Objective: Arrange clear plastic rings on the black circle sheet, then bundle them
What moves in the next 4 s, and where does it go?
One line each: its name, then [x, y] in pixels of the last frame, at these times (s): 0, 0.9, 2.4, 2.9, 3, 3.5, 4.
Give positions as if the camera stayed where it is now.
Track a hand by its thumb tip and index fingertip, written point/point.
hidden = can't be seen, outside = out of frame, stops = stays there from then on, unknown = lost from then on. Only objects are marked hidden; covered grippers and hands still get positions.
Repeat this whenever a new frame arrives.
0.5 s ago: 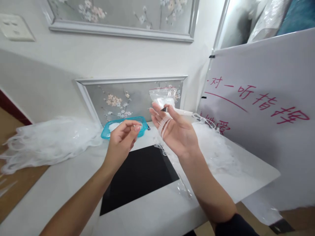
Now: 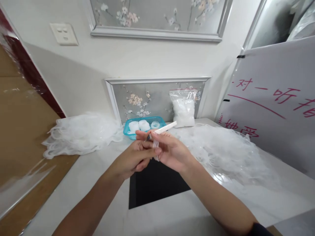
white craft knife: [163, 129] [145, 166] stops
bunch of clear plastic rings: [156, 149] [147, 141] [154, 156] [149, 149] [149, 149] [158, 148] [154, 172]
left hand: [162, 147]/[156, 156] [150, 136]/[148, 143] [159, 147]/[161, 167] [138, 132]/[156, 137] [134, 131]/[157, 139] [159, 161]/[169, 176] [155, 193]/[156, 186]
right hand: [151, 131]/[148, 134] [159, 128]/[150, 140] [163, 139]/[153, 161] unknown

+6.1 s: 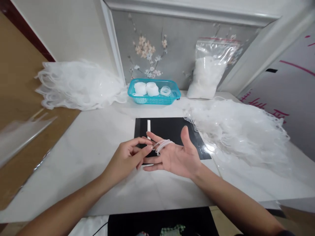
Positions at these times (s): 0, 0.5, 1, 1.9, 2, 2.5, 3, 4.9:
bunch of clear plastic rings: [162, 146] [160, 151] [164, 153] [168, 150] [167, 150] [168, 150] [166, 149] [168, 151]
left hand: [154, 148]/[153, 147] [160, 159]/[158, 163] [156, 160]/[160, 166] [151, 159]/[151, 163] [151, 160]/[151, 164] [153, 162]/[152, 164] [149, 159]/[152, 154] unknown
right hand: [180, 125]/[145, 135] [172, 134]/[138, 141] [163, 149]/[141, 143] [155, 159]/[146, 152] [155, 159]/[146, 154] [155, 157]/[149, 159] [155, 158]/[154, 164] [163, 160]/[161, 163]

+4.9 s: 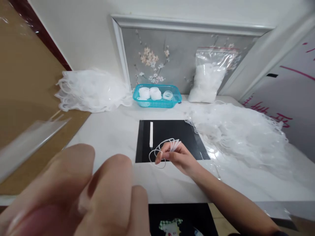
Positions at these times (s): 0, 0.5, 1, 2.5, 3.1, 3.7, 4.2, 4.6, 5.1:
bunch of clear plastic rings: [168, 147] [170, 147] [169, 146] [160, 147] [159, 152] stops
right hand: [163, 154]/[161, 157] [164, 154]/[162, 156] [162, 150]/[160, 152] [170, 133]/[147, 143] [172, 137]/[142, 143] [181, 131]/[149, 139] [167, 142]/[147, 141] [161, 144]/[148, 143] [166, 137]/[149, 141]

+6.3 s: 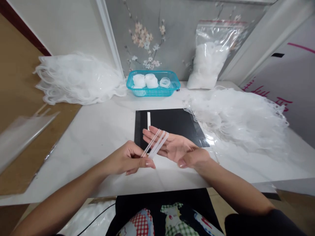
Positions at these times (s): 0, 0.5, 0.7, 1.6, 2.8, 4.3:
bunch of clear plastic rings: [156, 144] [157, 145] [156, 145] [157, 146] [155, 143] [134, 82]
left hand: [153, 162]/[152, 170] [154, 169]/[158, 167] [152, 171]/[160, 165] [150, 173]/[162, 166] [151, 164]/[161, 158] [139, 92]/[130, 82]
right hand: [179, 168]/[148, 127] [180, 166]/[148, 126] [178, 163]/[149, 127] [173, 163]/[149, 130] [168, 158]/[150, 130] [156, 140]/[156, 118]

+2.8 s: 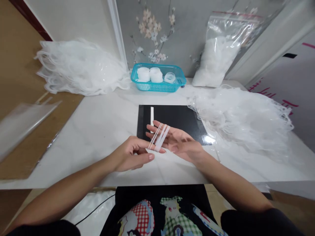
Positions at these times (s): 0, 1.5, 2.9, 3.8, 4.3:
white craft knife: [152, 120] [152, 120] [150, 123] [192, 101] [206, 60]
bunch of clear plastic rings: [159, 137] [137, 75] hidden hidden hidden
translucent sheet of molded rings: hidden hidden hidden [152, 119] [163, 121]
left hand: [155, 158]/[164, 153] [142, 85]/[134, 75] unknown
right hand: [172, 153]/[155, 124] [160, 134]/[161, 112] [146, 117]/[147, 118] [187, 99]/[172, 98] [198, 60]/[189, 85]

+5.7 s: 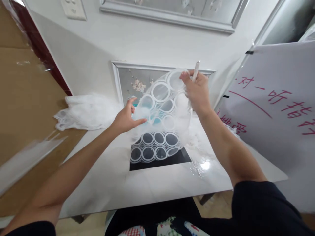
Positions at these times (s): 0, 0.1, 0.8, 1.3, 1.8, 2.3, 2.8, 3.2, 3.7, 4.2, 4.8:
white craft knife: [195, 73] [191, 78] [196, 127] [176, 126] [172, 117] [171, 114] [177, 126] [157, 141] [145, 146] [141, 153] [151, 119]
translucent sheet of molded rings: [160, 118] [158, 125] [155, 131] [154, 150] [151, 146] [152, 140] [153, 147] [150, 146] stops
left hand: [138, 118]/[137, 103] [133, 121]/[135, 118] [122, 140]/[123, 140] [131, 134]/[129, 135] [128, 119]/[125, 118] [130, 119]/[128, 118] [129, 137]/[130, 137] [133, 168]/[135, 163] [134, 172]/[135, 166] [134, 173]/[134, 169] [132, 172]/[135, 169]
right hand: [183, 71]/[181, 80] [181, 75]/[180, 83] [186, 130]/[189, 134] [174, 132]/[173, 131] [171, 119]/[172, 118] [170, 117]/[170, 117] [170, 119]/[166, 121] [147, 140]/[146, 143] [137, 152]/[139, 156] [135, 159]/[134, 162] [141, 124]/[139, 127]

